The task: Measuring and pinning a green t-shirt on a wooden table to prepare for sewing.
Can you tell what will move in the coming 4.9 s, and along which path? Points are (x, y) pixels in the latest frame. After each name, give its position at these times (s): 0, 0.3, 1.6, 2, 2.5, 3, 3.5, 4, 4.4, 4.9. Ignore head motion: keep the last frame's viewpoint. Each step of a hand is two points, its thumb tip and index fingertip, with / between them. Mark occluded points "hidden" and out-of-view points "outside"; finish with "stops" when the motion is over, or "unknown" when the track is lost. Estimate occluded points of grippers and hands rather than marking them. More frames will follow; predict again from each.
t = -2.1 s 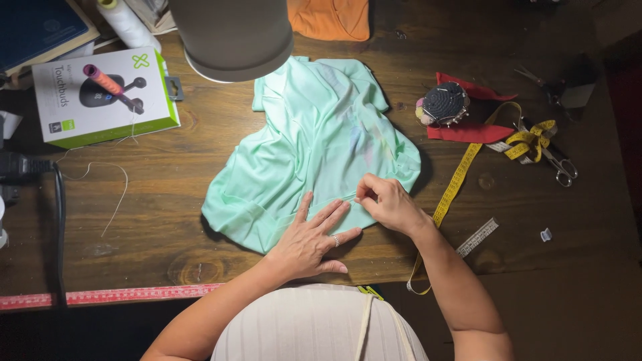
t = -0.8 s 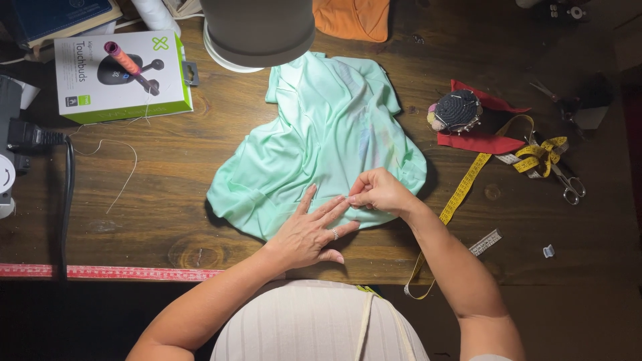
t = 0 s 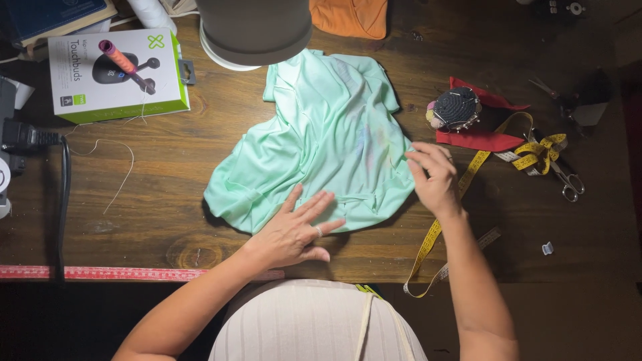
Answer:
mint green t-shirt: (316, 148) (315, 146) (341, 154) (340, 154) (340, 153) (340, 152) (338, 149) (343, 149) (342, 155) (342, 156)
left hand: (331, 263)/(346, 221) (320, 225)/(323, 189) (333, 273)/(344, 231) (351, 266)/(358, 231) (343, 238)/(350, 222) (348, 218)/(357, 203) (335, 214)/(349, 182) (346, 253)/(355, 240) (343, 263)/(350, 239) (346, 233)/(351, 216)
right hand: (410, 160)/(406, 154) (405, 158)/(411, 154) (376, 209)/(379, 211) (381, 233)/(369, 234) (388, 215)/(384, 214) unknown

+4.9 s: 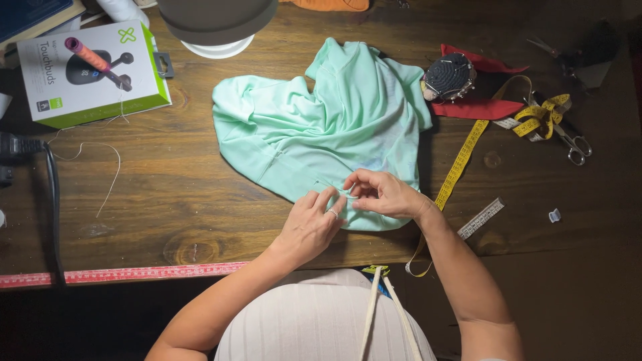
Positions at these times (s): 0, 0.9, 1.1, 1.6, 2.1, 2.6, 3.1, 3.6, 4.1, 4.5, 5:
left hand: (340, 216)/(343, 198) (346, 231)/(345, 225) (345, 230)/(342, 227) (342, 233)/(340, 231) (350, 220)/(348, 214) (349, 217)/(354, 205) (353, 227)/(358, 210) (368, 242)/(376, 232) (375, 246)/(379, 231) (392, 233)/(390, 221) (322, 137)/(324, 117)
right hand: (353, 204)/(346, 192) (348, 198)/(354, 197) (350, 197)/(356, 196) (354, 197)/(355, 195) (358, 193)/(355, 191) (393, 210)/(387, 199) (397, 217)/(390, 213) (393, 210)/(390, 205) (403, 210)/(403, 209) (413, 235)/(412, 232) (406, 153)/(413, 150)

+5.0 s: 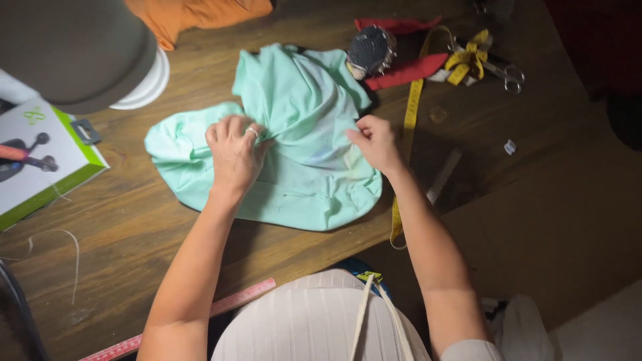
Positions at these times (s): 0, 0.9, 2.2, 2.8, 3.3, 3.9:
mint green t-shirt: (276, 140) (245, 143) (239, 150) (226, 141) (248, 147) (253, 155)
left hand: (269, 146)/(261, 127) (269, 120)/(271, 117) (289, 177)/(285, 167) (242, 160)/(244, 156) (292, 237)/(285, 234) (318, 196)/(328, 170)
right hand: (354, 134)/(360, 129) (324, 152)/(327, 157) (332, 153)/(329, 153) (335, 116)/(323, 109) (364, 159)/(347, 159) (341, 225)/(333, 208)

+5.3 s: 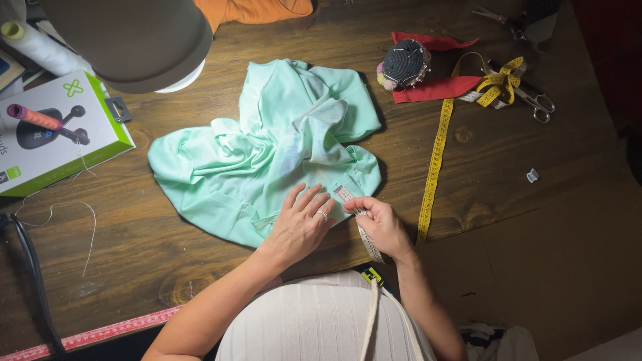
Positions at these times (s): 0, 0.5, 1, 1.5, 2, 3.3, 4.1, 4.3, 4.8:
yellow and white measuring tape: (437, 155) (437, 154) (437, 154) (439, 153) (433, 158) (419, 164) (419, 166) stops
left hand: (336, 218)/(335, 201) (340, 216)/(337, 193) (339, 222)/(337, 192) (340, 211)/(340, 189) (295, 218)/(294, 200) (287, 209)/(283, 207) (296, 207)/(288, 205) stops
right hand: (361, 223)/(347, 209) (358, 216)/(341, 205) (366, 212)/(367, 213) (365, 214)/(357, 206) (359, 221)/(358, 210) (320, 243)/(314, 226) (321, 243)/(326, 239) (322, 242)/(325, 243) (340, 241)/(343, 237)

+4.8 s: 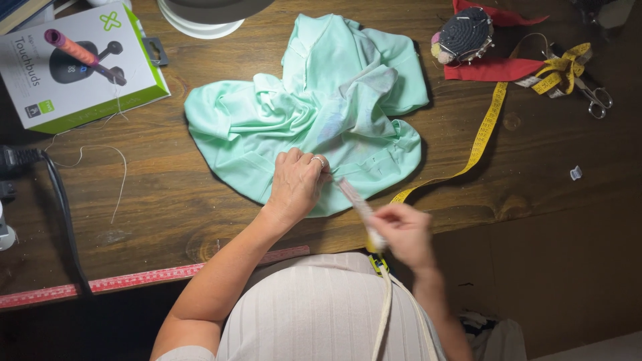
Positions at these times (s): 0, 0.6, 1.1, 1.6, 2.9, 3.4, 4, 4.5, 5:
left hand: (327, 176)/(321, 173) (330, 181)/(324, 177) (338, 210)/(330, 208) (334, 215)/(335, 216) (356, 211)/(365, 198) (338, 206)/(352, 195) (354, 228)/(354, 201) (358, 234)/(358, 201) (361, 235)/(357, 204)
right hand: (370, 216)/(375, 213) (352, 202)/(352, 199) (355, 202)/(356, 204) (364, 212)/(356, 211) (359, 227)/(353, 219) (514, 293)/(487, 280) (434, 294)/(431, 298) (344, 168)/(354, 167) (343, 165)/(345, 166)

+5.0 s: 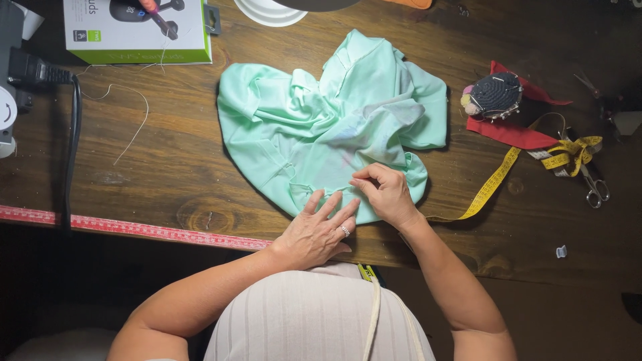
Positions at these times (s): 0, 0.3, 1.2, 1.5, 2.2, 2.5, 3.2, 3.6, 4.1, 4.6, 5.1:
yellow and white measuring tape: (490, 188) (490, 188) (490, 188) (490, 188) (479, 194) (483, 194) (481, 202) (501, 225) (482, 230) (469, 229) (459, 222)
left hand: (349, 250)/(354, 219) (348, 251)/(353, 219) (344, 254)/(359, 220) (344, 229)/(351, 219) (326, 202)/(323, 194) (322, 201)/(328, 192) (420, 259)/(449, 192) (355, 277)/(340, 286) (338, 224)/(334, 208) (334, 199)/(348, 195) (332, 183)/(347, 178)
right hand: (352, 179)/(354, 179) (350, 180)/(347, 176) (347, 194)/(346, 189) (365, 192)/(362, 184) (400, 224)/(417, 219) (422, 233)/(434, 233) (501, 194)/(497, 185) (489, 236)/(501, 239) (345, 244)/(338, 243) (346, 233)/(351, 228) (342, 227)/(341, 211)

